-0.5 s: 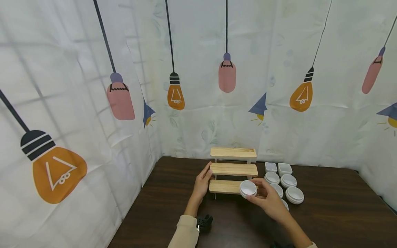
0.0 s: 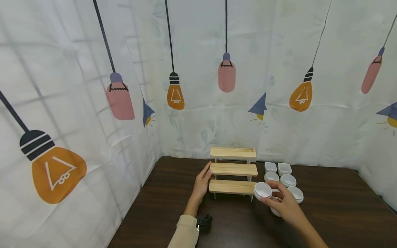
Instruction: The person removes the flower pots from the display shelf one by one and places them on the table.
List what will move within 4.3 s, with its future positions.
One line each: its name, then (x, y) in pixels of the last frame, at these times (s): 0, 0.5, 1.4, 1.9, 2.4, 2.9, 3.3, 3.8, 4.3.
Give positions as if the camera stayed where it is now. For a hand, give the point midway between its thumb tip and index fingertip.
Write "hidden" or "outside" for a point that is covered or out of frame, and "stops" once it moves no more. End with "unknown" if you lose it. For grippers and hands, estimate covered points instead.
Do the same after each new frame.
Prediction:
small round white flower pot: (262, 191) (279, 194) (296, 200) (298, 203) (299, 207) (298, 210) stops
right hand: (259, 193) (277, 195) (293, 201) (296, 204) (296, 207) (296, 211) stops

